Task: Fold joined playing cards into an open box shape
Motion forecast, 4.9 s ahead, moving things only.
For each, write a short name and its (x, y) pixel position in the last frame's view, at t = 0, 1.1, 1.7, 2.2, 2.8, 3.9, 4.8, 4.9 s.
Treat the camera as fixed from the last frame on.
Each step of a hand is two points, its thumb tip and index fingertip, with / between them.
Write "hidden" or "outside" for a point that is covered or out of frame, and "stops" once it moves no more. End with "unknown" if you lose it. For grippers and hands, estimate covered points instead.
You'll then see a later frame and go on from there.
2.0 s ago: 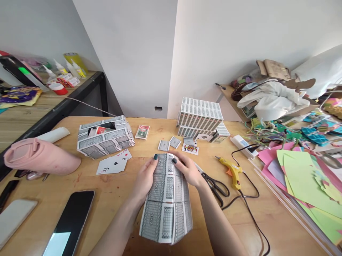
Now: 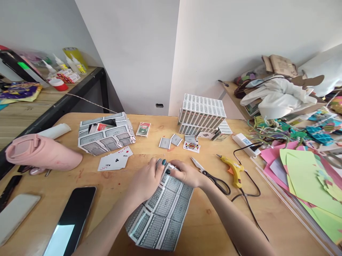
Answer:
open tray of joined playing cards: (161, 207) (159, 182) (156, 179) (162, 166) (171, 162) (157, 158) (165, 160) (165, 160)
left hand: (162, 164)/(161, 169) (159, 160)/(156, 158) (156, 179)/(155, 173) (157, 168)/(157, 158) (167, 173)/(144, 155) (162, 169)/(162, 161) (173, 175)/(175, 182) (171, 176)/(173, 173)
right hand: (167, 170)/(166, 172) (167, 167)/(168, 151) (165, 183)/(169, 163) unknown

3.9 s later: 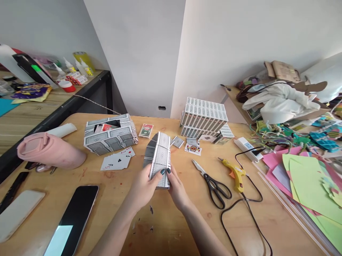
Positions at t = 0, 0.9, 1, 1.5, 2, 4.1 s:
open tray of joined playing cards: (159, 159) (167, 162) (167, 162) (168, 164) stops
left hand: (165, 170)/(165, 163) (174, 177)/(176, 184) (173, 177)/(174, 174) (172, 181)/(176, 164) (171, 181)/(176, 164) (168, 184)/(170, 153)
right hand: (170, 172)/(167, 159) (184, 168)/(185, 177) (185, 168)/(186, 174) (187, 166)/(186, 169) (186, 167)/(184, 169) (179, 147)/(178, 145)

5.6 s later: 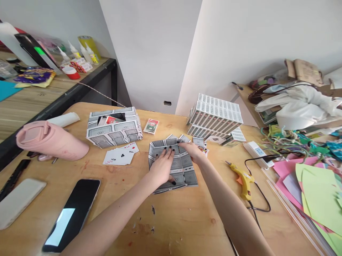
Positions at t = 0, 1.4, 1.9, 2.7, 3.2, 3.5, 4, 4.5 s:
open tray of joined playing cards: (173, 166) (173, 182) (175, 188) (175, 190) (170, 173) (170, 178) (170, 179) (173, 158)
left hand: (172, 184)/(175, 152) (167, 151)/(171, 152) (168, 157)/(173, 159) (172, 158)/(176, 160) (159, 152)/(162, 146) (163, 153)/(162, 151) (164, 151)/(163, 155) (152, 144)/(155, 146)

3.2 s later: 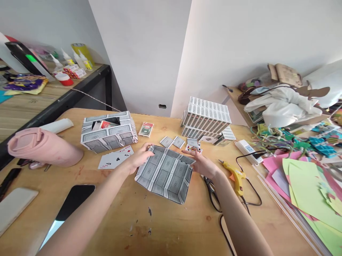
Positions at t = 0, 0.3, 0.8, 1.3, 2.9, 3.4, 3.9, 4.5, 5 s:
open tray of joined playing cards: (166, 174) (165, 178) (165, 179) (167, 158) (172, 183) (173, 183) (169, 181) (170, 180) (165, 178)
left hand: (154, 154)/(157, 148) (158, 154)/(158, 153) (158, 153)/(158, 157) (146, 146)/(150, 148) (155, 164)/(157, 162) (158, 162)/(159, 163) (159, 161)/(162, 162) (164, 157)/(162, 150) (158, 159)/(158, 143)
right hand: (194, 150)/(183, 152) (189, 153)/(180, 152) (185, 155)/(185, 166) (204, 149)/(184, 150) (186, 168)/(180, 156) (187, 168)/(183, 160) (182, 169)/(179, 159) (180, 157)/(179, 156) (175, 162)/(171, 166)

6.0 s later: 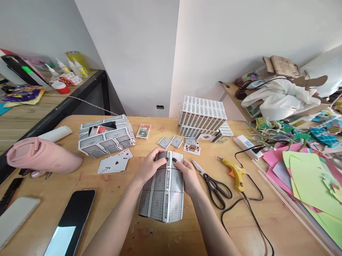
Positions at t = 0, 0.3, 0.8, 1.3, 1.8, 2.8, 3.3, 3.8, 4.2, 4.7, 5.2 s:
left hand: (166, 160)/(168, 154) (167, 160)/(167, 155) (166, 160)/(166, 155) (166, 161)/(172, 151) (166, 159)/(172, 148) (170, 161)/(176, 155) (159, 161)/(158, 157) (168, 170)/(161, 154) (168, 170)/(162, 154) (168, 170)/(163, 154) (171, 172)/(169, 155)
right hand: (174, 161)/(172, 159) (174, 162)/(171, 161) (172, 161)/(169, 160) (174, 162)/(170, 161) (173, 161)/(171, 160) (176, 161)/(176, 162) (181, 178)/(177, 168) (177, 172)/(178, 166) (177, 167)/(176, 165) (175, 167)/(176, 166) (180, 167)/(179, 164)

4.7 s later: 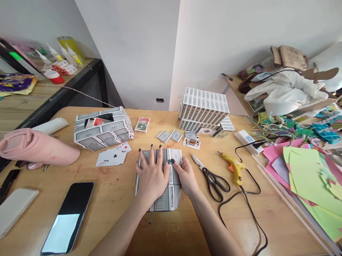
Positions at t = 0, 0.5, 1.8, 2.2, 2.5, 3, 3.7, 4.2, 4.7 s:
open tray of joined playing cards: (159, 180) (162, 180) (163, 182) (171, 179) (161, 180) (160, 177) (165, 175) (178, 184) (184, 181)
left hand: (167, 164)/(162, 148) (170, 166)/(168, 149) (167, 169)/(163, 147) (170, 168)/(163, 144) (148, 155)/(156, 148) (150, 163)/(150, 147) (155, 167)/(154, 146) (176, 172)/(169, 147) (191, 185)/(185, 164)
right hand: (174, 161)/(175, 160) (179, 161)/(178, 158) (170, 158)/(172, 152) (174, 155)/(174, 147) (175, 158)/(167, 153) (173, 170)/(181, 152) (176, 164)/(176, 145) (184, 160)/(183, 143) (189, 158)/(188, 146)

